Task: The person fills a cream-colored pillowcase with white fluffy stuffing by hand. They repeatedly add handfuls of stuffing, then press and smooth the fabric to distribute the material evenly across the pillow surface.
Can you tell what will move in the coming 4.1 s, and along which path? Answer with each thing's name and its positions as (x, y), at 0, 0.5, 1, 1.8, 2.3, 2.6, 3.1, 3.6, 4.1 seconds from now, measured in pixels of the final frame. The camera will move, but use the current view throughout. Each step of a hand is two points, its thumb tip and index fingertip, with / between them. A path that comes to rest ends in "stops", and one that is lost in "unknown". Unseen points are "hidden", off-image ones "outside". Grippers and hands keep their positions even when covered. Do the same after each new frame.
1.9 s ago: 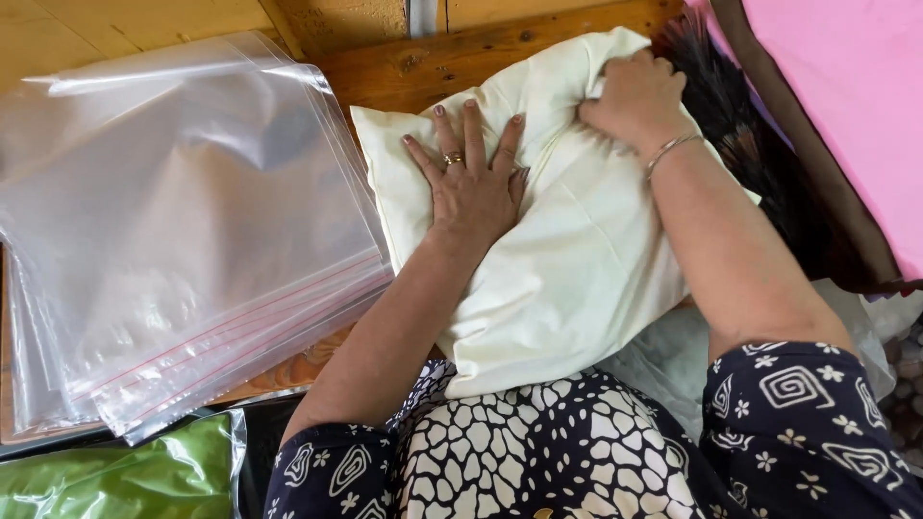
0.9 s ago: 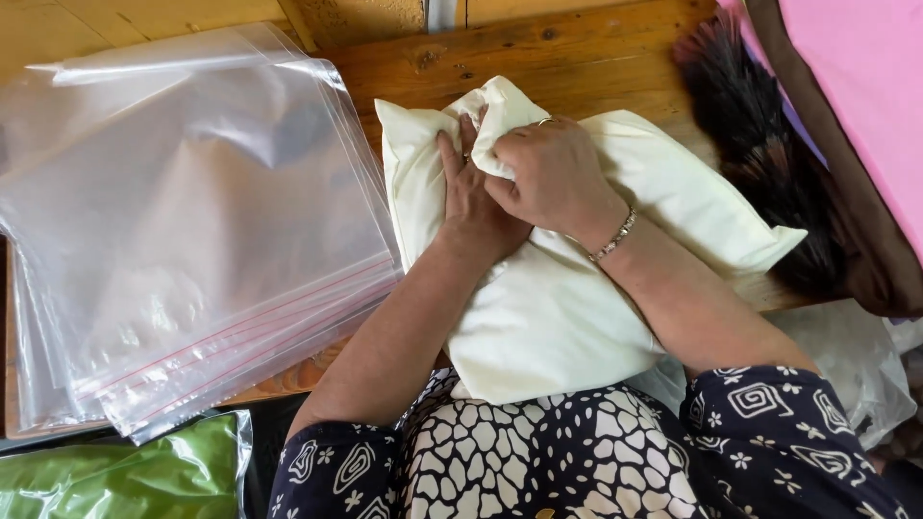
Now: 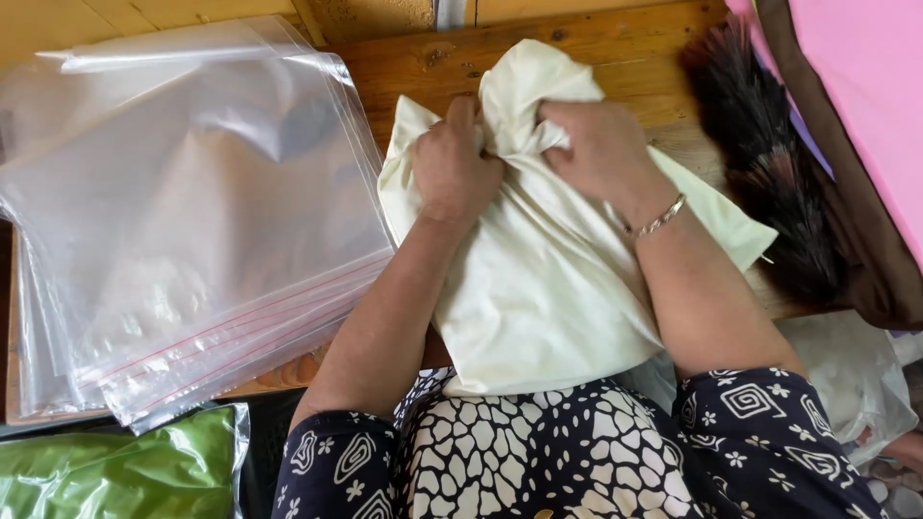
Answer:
cream-colored pillow: (545, 238) (551, 240) (550, 235) (539, 251) (535, 249) (533, 264) (538, 249) (549, 238) (552, 228)
left hand: (481, 150)/(470, 129) (517, 188)/(507, 167) (504, 172)/(503, 146) (508, 135)/(495, 136) (489, 107)/(485, 122) (500, 113)/(481, 146) (518, 150)/(508, 109) (567, 157)/(487, 68) (526, 193)/(522, 125)
right hand: (550, 153)/(546, 131) (570, 100)/(582, 85) (599, 105)/(603, 101) (560, 123)/(561, 64) (567, 138)/(562, 103) (517, 183)/(529, 171) (568, 124)/(583, 133) (636, 48)/(665, 83) (501, 206)/(517, 144)

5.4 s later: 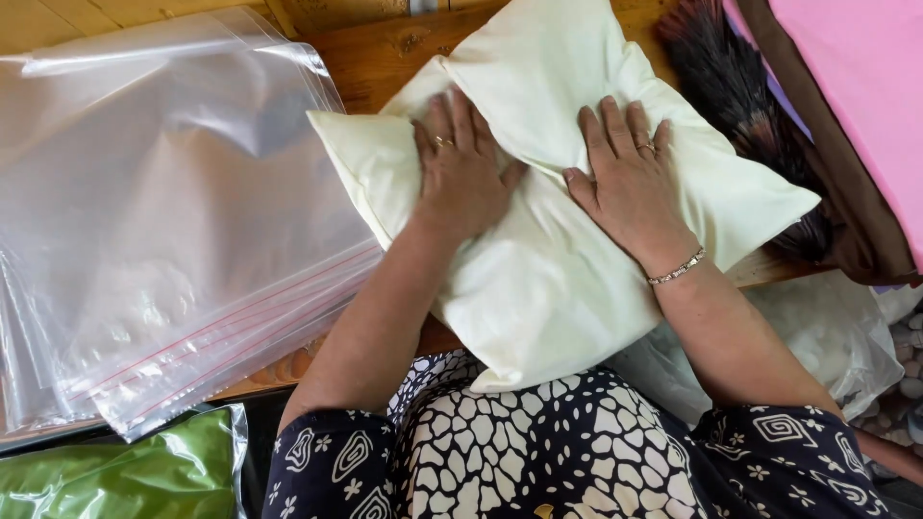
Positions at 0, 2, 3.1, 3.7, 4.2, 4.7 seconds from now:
cream-colored pillow: (545, 199) (539, 221) (517, 202) (512, 210) stops
left hand: (522, 166)/(473, 109) (463, 253)/(461, 210) (554, 152)/(533, 84) (544, 158)/(525, 125) (541, 164)/(531, 106) (547, 164)/(533, 110)

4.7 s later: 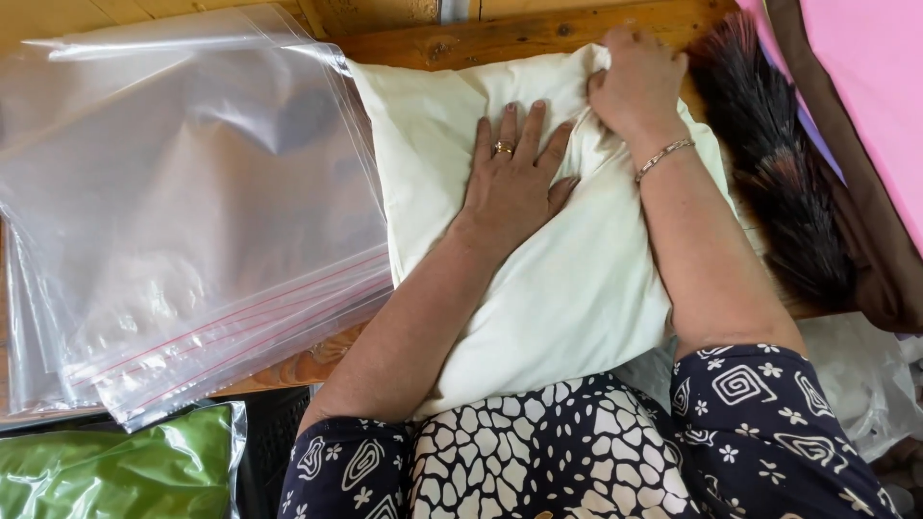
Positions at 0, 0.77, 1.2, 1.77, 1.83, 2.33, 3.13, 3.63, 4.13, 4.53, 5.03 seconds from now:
cream-colored pillow: (531, 228) (530, 231) (530, 219) (536, 220) (532, 213) (557, 226) (554, 252) (565, 241) (523, 226) (507, 248) (510, 231)
left hand: (572, 181)/(563, 126) (569, 179)/(546, 127) (570, 181)/(560, 128) (554, 152)/(536, 128) (542, 135)/(519, 103) (528, 135)/(511, 127) (558, 219)/(542, 160) (539, 205)/(532, 197) (543, 137)/(495, 72) (564, 178)/(551, 124) (572, 167)/(543, 108)
right hand: (589, 81)/(597, 54) (566, 113)/(572, 93) (595, 73)/(605, 44) (602, 76)/(641, 28) (622, 64)/(683, 11) (701, 214)/(719, 177) (583, 227)/(627, 164) (619, 168)/(664, 111) (655, 71)/(683, 85) (503, 113)/(532, 125) (563, 95)/(596, 85)

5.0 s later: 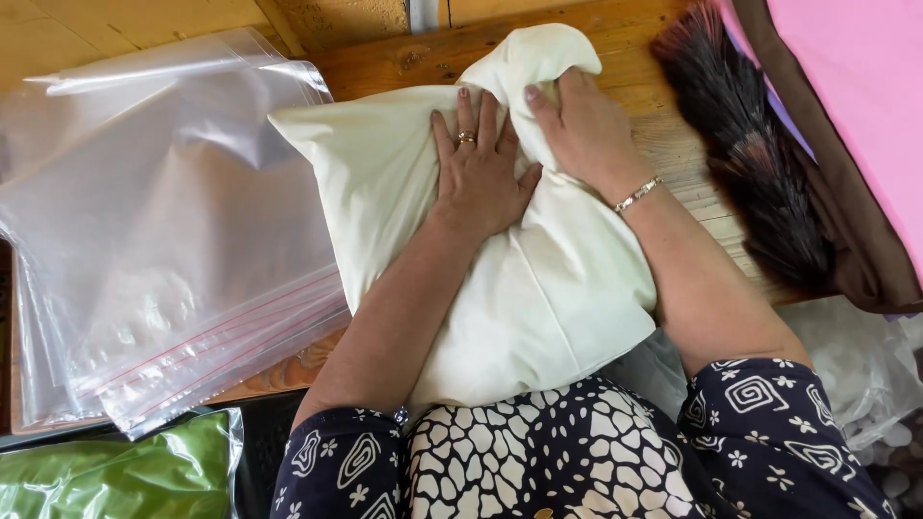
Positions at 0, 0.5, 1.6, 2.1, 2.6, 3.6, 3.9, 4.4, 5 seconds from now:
left hand: (542, 165)/(512, 109) (505, 134)/(481, 154) (485, 126)/(493, 87) (486, 113)/(495, 149) (484, 128)/(478, 145) (502, 123)/(483, 153) (527, 146)/(501, 177) (502, 116)/(505, 105) (521, 136)/(506, 130)
right hand: (526, 95)/(562, 83) (561, 109)/(579, 38) (514, 125)/(521, 105) (497, 135)/(508, 101) (541, 81)/(548, 91) (533, 110)/(535, 88) (546, 88)/(550, 98) (522, 101)/(533, 91) (544, 84)/(566, 86)

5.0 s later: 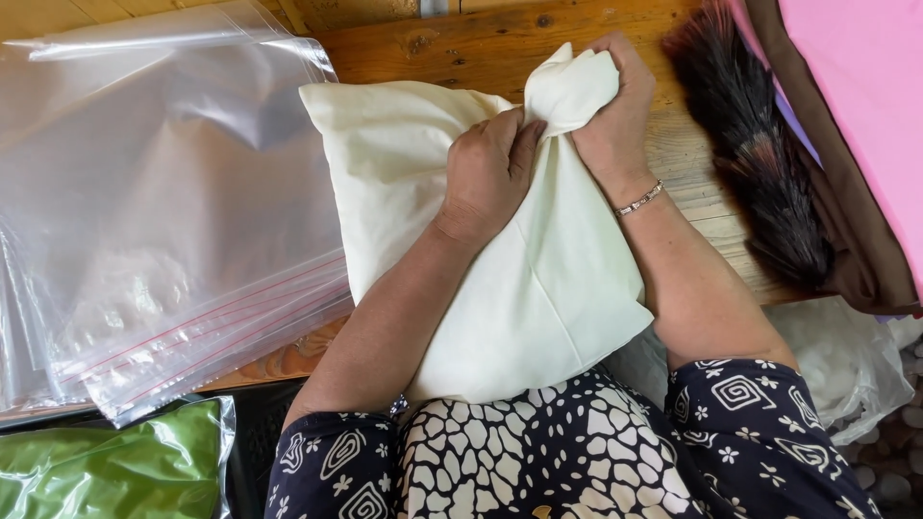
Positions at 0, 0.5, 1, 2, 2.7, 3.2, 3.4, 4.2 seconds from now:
cream-colored pillow: (487, 231) (486, 233) (491, 232) (513, 214) (497, 207) (508, 208) (499, 178) (538, 192)
left hand: (533, 126)/(518, 119) (542, 153)/(527, 169) (509, 94)/(502, 109) (576, 183)/(553, 98) (581, 189)/(558, 111) (470, 121)/(460, 126) (462, 84)/(451, 23) (517, 197)/(500, 132)
right hand: (560, 74)/(583, 77) (571, 75)/(572, 84) (559, 123)/(567, 65) (637, 228)/(639, 202) (547, 76)/(578, 31) (579, 20)/(599, 14) (584, 0)/(629, 34) (624, 201)/(649, 146)

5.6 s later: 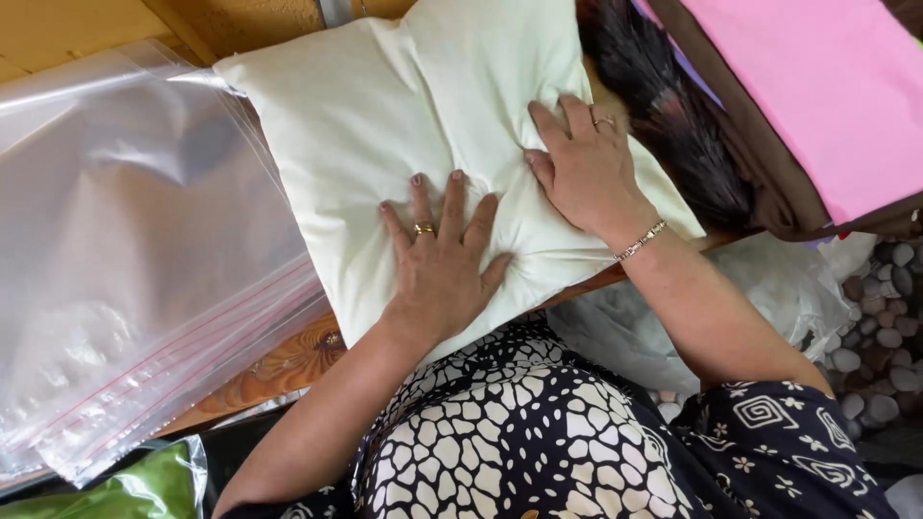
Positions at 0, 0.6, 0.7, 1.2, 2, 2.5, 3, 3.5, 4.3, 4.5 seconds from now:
cream-colored pillow: (459, 156) (451, 166) (452, 170) (453, 206) (442, 202) (441, 205) (432, 209) (428, 215) (434, 195) (441, 194)
left hand: (513, 254)/(490, 192) (462, 217)/(435, 157) (468, 221)/(447, 163) (449, 126)/(420, 66) (441, 125)/(416, 78) (444, 123)/(424, 82) (439, 122)/(421, 81) (444, 137)/(418, 86) (418, 110)/(345, 59) (398, 105)/(370, 87)
right hand: (534, 149)/(538, 107) (500, 212)/(500, 159) (510, 196)/(519, 138) (501, 127)/(511, 54) (462, 61)/(481, 72) (469, 58)/(489, 74) (402, 109)/(420, 116) (398, 138)/(422, 138) (494, 34)/(532, 60) (510, 147)/(545, 38)

